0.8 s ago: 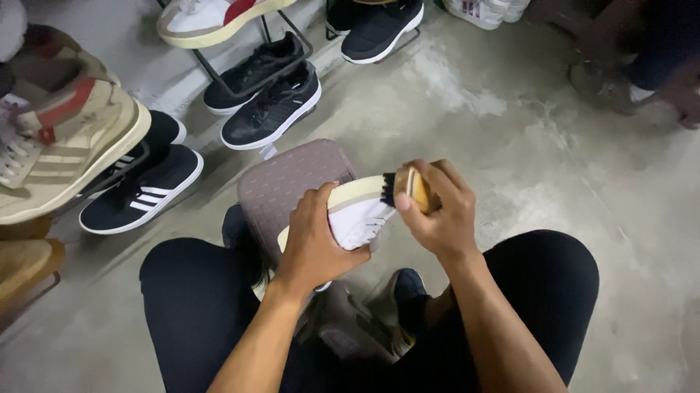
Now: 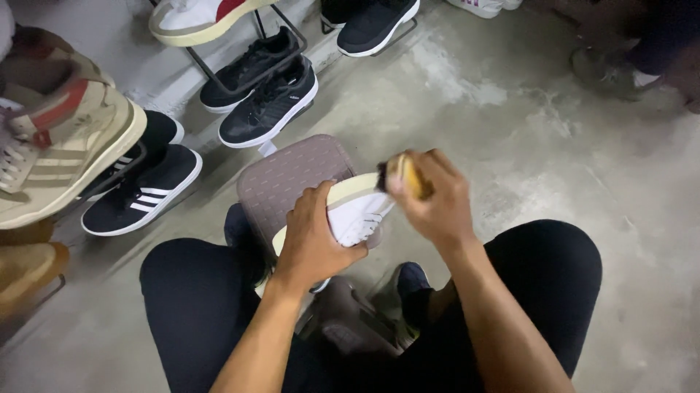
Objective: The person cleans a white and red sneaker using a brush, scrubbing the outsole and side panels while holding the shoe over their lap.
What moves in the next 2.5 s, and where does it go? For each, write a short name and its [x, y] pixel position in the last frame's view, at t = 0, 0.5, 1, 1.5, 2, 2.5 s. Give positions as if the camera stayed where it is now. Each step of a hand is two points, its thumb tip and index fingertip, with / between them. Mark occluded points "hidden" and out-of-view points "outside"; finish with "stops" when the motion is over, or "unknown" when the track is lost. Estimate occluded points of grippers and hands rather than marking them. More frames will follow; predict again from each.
wooden shoe brush: [405, 178] [409, 167] [397, 177] [384, 184] [377, 199] [388, 187]
left hand: [365, 248]/[334, 181] [365, 249]/[335, 182] [366, 248]/[331, 184] [371, 238]/[324, 183] [382, 232]/[334, 182] [374, 238]/[331, 186]
right hand: [387, 177]/[399, 162] [400, 158]/[408, 151] [379, 182]/[404, 155] [361, 195]/[390, 165] [356, 212]/[378, 176] [367, 194]/[390, 169]

